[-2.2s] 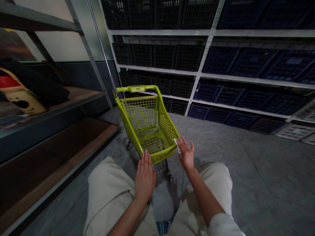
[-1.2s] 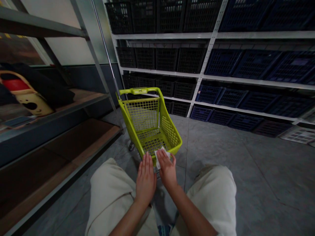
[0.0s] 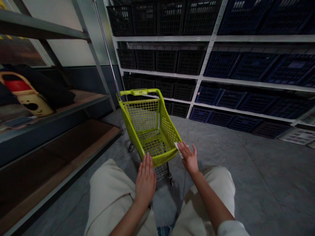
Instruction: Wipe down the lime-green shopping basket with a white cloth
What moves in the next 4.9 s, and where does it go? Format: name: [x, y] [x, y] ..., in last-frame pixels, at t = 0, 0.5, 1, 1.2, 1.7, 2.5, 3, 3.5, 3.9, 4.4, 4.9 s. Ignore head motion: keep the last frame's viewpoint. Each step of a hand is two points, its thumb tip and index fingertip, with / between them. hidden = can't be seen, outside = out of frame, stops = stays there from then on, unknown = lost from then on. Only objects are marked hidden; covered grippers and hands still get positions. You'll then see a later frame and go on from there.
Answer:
white cloth: [179, 149] [158, 159] [173, 153] [158, 158] [179, 148] [178, 147] [168, 155] [158, 157] [181, 147] [167, 155] [179, 150]
right hand: [186, 157]/[177, 144] [162, 169]/[152, 156] [176, 162]/[169, 147] [162, 169]/[153, 155] [182, 157]/[175, 143] [183, 157]/[177, 143] [176, 162]/[165, 150] [160, 169]/[151, 155] [188, 156]/[179, 143] [176, 163]/[165, 151] [185, 156]/[177, 147]

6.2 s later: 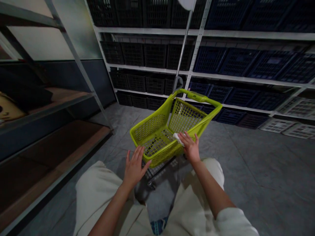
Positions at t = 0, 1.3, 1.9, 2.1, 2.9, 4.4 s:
lime-green shopping cart: [172, 130] [186, 132] [187, 133] stops
white cloth: [178, 138] [181, 149] [192, 147] [188, 150] [173, 159] [187, 152]
left hand: [150, 160]/[145, 146] [164, 171]/[164, 154] [166, 174]/[167, 157] [166, 175]/[168, 157] [166, 176]/[168, 159] [168, 177]/[168, 159]
right hand: [186, 146]/[177, 134] [189, 157]/[178, 147] [198, 157]/[188, 144] [193, 160]/[184, 146] [179, 170]/[168, 158] [191, 165]/[182, 149]

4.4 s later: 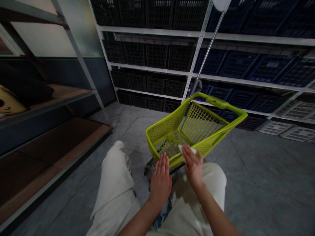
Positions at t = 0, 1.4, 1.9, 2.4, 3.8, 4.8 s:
white cloth: [186, 150] [179, 153] [175, 156] [178, 154] stops
right hand: [190, 163]/[182, 147] [186, 163]/[175, 151] [178, 169]/[168, 156] [182, 167]/[173, 152] stops

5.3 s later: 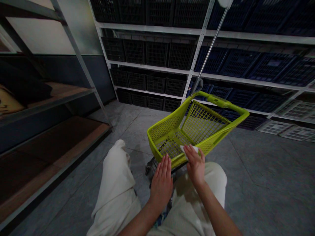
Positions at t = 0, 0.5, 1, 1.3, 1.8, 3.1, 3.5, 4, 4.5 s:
white cloth: [188, 149] [197, 145] [183, 152] [189, 149] [197, 145] [190, 149] [194, 146] [191, 148] [179, 155]
right hand: [192, 162]/[184, 147] [202, 156]/[195, 141] [190, 160]/[180, 150] [193, 160]/[185, 145] [202, 156]/[194, 141] [194, 162]/[186, 147] [199, 157]/[190, 144] [197, 158]/[187, 147] [187, 164]/[176, 154]

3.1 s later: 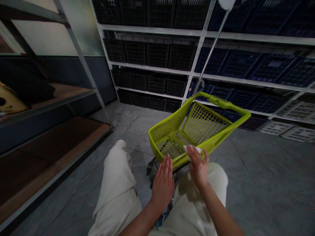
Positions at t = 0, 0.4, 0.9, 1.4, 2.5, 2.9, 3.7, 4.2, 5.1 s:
white cloth: [191, 149] [194, 147] [191, 148] [180, 155] [178, 156] [189, 150] [178, 156] [180, 155] [199, 144]
right hand: [194, 163]/[186, 147] [200, 158]/[191, 144] [198, 159]/[188, 147] [188, 164]/[177, 155] [185, 166]/[174, 155] [192, 162]/[184, 148] [182, 168]/[173, 157] [185, 167]/[175, 154] [204, 155]/[196, 141]

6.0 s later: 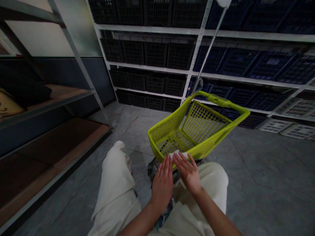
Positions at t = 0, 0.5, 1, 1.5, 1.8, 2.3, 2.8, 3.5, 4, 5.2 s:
lime-green shopping cart: [190, 132] [188, 132] [187, 133] [182, 135] [176, 135] stops
white cloth: [178, 155] [178, 154] [200, 142] [187, 147] [181, 149] [210, 130] [209, 132] [214, 131] [210, 132] [212, 131]
left hand: [171, 175]/[172, 159] [167, 175]/[169, 159] [163, 175]/[166, 161] [155, 166]/[150, 169] [162, 159]/[161, 150] [177, 161]/[178, 146] [179, 160]/[181, 145] [181, 163]/[181, 146] stops
right hand: [183, 167]/[172, 156] [186, 167]/[174, 156] [204, 155]/[197, 141] [191, 156]/[184, 145] [184, 157]/[177, 147] [215, 141]/[208, 128] [215, 144]/[206, 131] [217, 142]/[210, 129] [216, 143]/[207, 131] [219, 141]/[210, 130]

